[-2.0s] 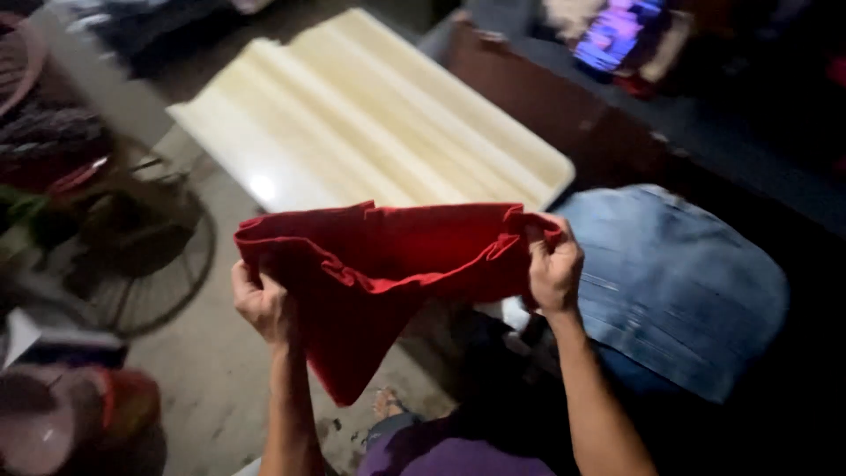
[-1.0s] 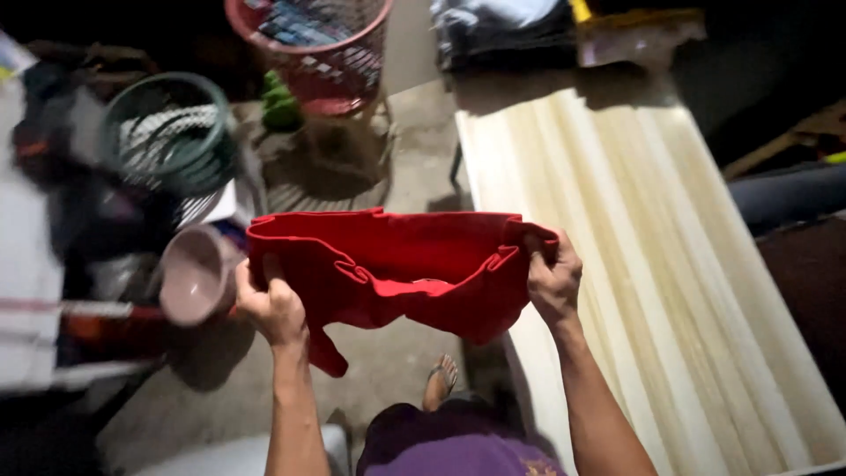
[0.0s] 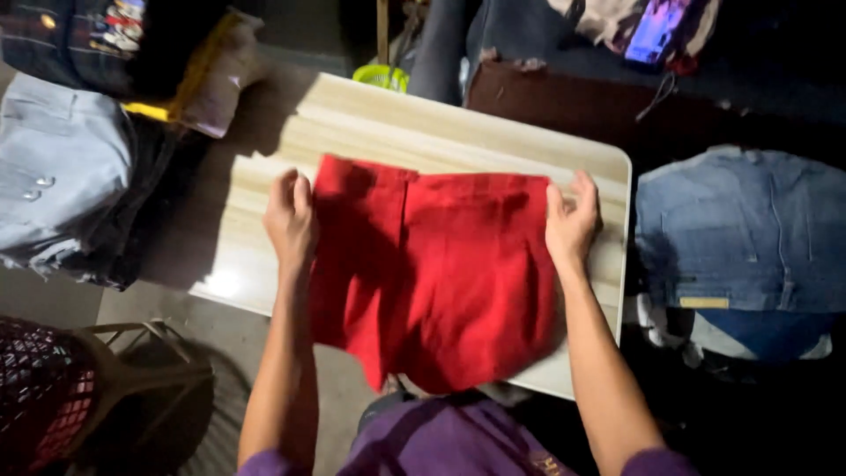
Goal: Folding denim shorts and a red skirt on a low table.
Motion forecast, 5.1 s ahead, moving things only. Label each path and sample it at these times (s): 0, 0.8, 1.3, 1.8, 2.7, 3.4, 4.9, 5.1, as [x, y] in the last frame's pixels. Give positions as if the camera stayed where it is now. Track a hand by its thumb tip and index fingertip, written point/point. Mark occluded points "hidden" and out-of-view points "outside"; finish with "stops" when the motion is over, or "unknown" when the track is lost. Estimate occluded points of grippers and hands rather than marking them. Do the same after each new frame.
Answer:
red skirt-like shorts: [430, 271] [436, 264] [443, 262] [457, 255] [479, 257] [488, 268] [500, 259] [464, 256]
left hand: [302, 190]/[300, 185] [389, 282]/[374, 249] [365, 218]/[345, 203] [402, 204]/[387, 200] [457, 272]/[448, 260] [431, 289]/[424, 289] [446, 244]/[445, 243] [361, 232]/[354, 234]
right hand: [551, 192]/[569, 180] [490, 284]/[507, 252] [462, 247]/[469, 211] [479, 231]/[490, 208] [509, 254]/[515, 256] [549, 268]/[558, 263] [475, 275]/[470, 273] [497, 281]/[499, 263]

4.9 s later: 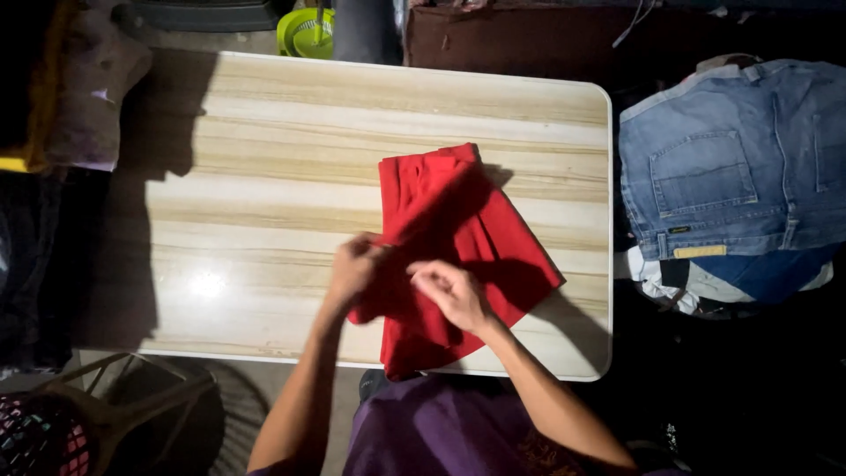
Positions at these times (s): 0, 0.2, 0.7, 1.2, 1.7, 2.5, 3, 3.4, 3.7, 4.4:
red skirt-like shorts: [449, 258] [411, 255] [394, 252] [394, 252] [399, 252] [368, 198] [364, 202] [365, 211] [365, 212] [360, 222]
left hand: [385, 247]/[386, 244] [287, 243]/[283, 245] [244, 267]/[238, 268] [270, 232]/[263, 218] [295, 172]/[287, 166] [271, 280]/[272, 272] [298, 306]/[293, 288] [256, 292]/[252, 285] [275, 303]/[271, 268] [264, 306]/[255, 288]
right hand: [418, 286]/[415, 281] [449, 280]/[451, 258] [450, 296]/[455, 261] [456, 227]/[464, 206] [466, 152]/[477, 142] [466, 265]/[470, 247] [464, 277]/[478, 243] [472, 278]/[480, 244] [449, 283]/[472, 255] [470, 271]/[477, 251]

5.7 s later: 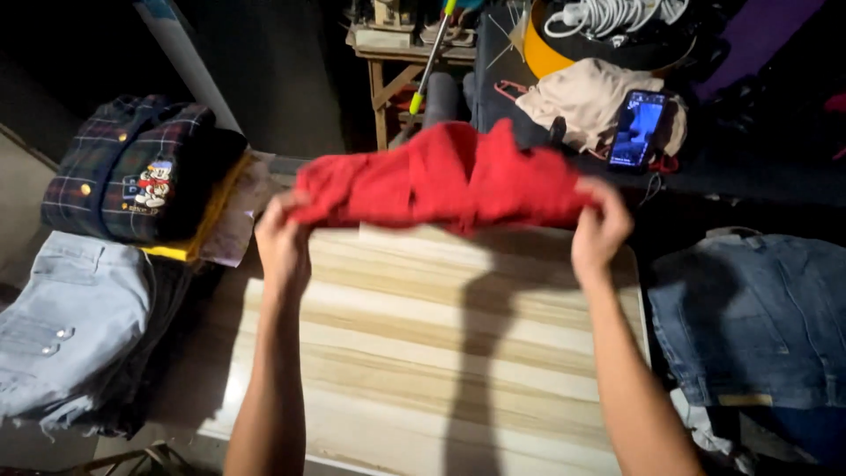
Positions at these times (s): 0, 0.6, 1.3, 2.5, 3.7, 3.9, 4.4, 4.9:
red skirt-like shorts: [439, 178] [427, 357] [435, 345] [440, 328] [419, 339] [397, 338] [364, 337] [355, 344]
left hand: [304, 218]/[306, 198] [330, 425]/[338, 417] [401, 310]/[397, 308] [447, 298]/[436, 270] [485, 422]/[478, 400] [431, 397]/[429, 391] [322, 413]/[323, 407] [314, 428]/[309, 438]
right hand: [590, 208]/[583, 185] [533, 435]/[527, 416] [499, 305]/[505, 297] [480, 316]/[492, 287] [499, 285]/[508, 290] [462, 272]/[469, 277] [363, 279]/[367, 270] [362, 357]/[368, 315]

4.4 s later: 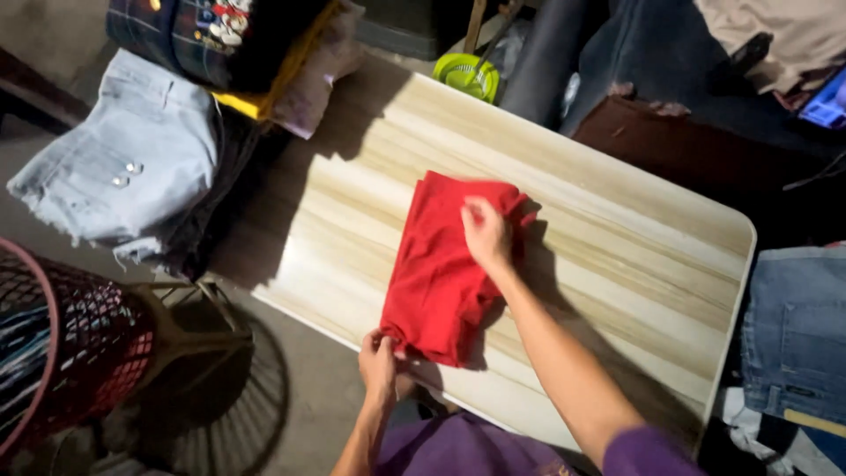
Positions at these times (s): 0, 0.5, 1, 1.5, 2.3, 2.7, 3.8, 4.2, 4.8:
red skirt-like shorts: [447, 271] [434, 276] [430, 282] [441, 296] [450, 345] [457, 336] [470, 287] stops
left hand: [387, 335]/[387, 328] [379, 349]/[371, 355] [370, 353]/[367, 320] [367, 346]/[395, 322] [386, 393]/[400, 371] [411, 360]/[408, 350] [429, 274]/[419, 277] [429, 276]/[416, 280] [439, 271]/[414, 265]
right hand: [462, 209]/[466, 199] [441, 291]/[457, 249] [426, 322]/[438, 282] [485, 355]/[463, 325] [497, 402]/[486, 363] [502, 398]/[489, 365] [507, 300]/[525, 303] [493, 283]/[515, 291] [501, 279]/[525, 282]

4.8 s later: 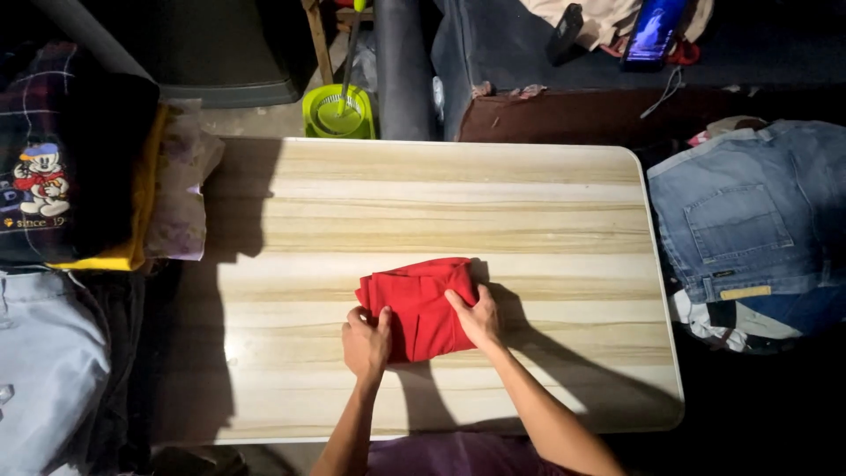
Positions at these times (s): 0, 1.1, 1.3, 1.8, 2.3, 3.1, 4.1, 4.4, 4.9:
red skirt-like shorts: [418, 309] [439, 395] [434, 401] [362, 418] [277, 432] [298, 289] [292, 239] [279, 222] [273, 189]
left hand: [387, 308]/[362, 311] [410, 422]/[392, 425] [403, 432]/[383, 431] outside outside [209, 296]/[211, 302] [231, 248]/[227, 247] [222, 246]/[217, 252] [188, 289]/[197, 294]
right hand: [447, 292]/[472, 284] [472, 394]/[503, 367] [468, 399]/[496, 369] [375, 427]/[403, 382] [252, 454]/[266, 432] [296, 254]/[304, 250] [222, 159]/[226, 151] [216, 154]/[223, 130] [282, 247]/[290, 236]

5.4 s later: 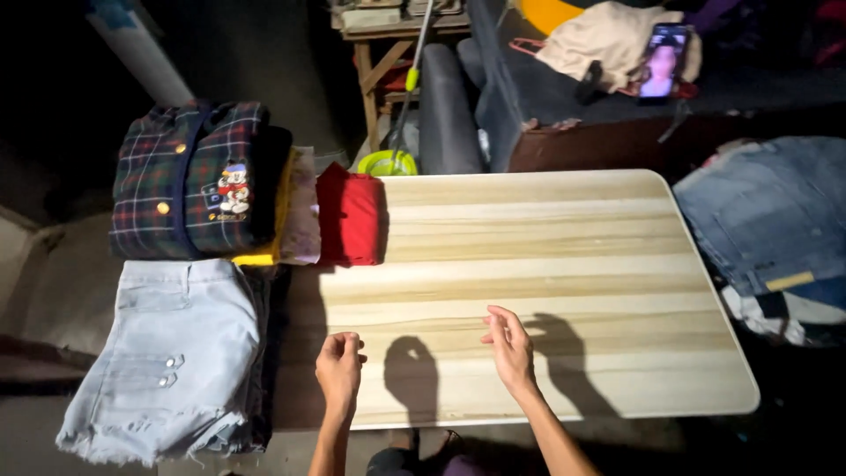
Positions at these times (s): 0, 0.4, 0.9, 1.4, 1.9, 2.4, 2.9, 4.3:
blue denim shorts with tan label: [767, 218] [767, 218] [767, 218] [767, 218] [767, 218] [767, 218] [767, 218] [842, 251]
left hand: [352, 333]/[357, 338] [449, 348]/[451, 353] [620, 453]/[619, 457] outside outside outside outside outside
right hand: [493, 320]/[489, 309] [625, 403]/[619, 389] outside outside outside outside outside outside

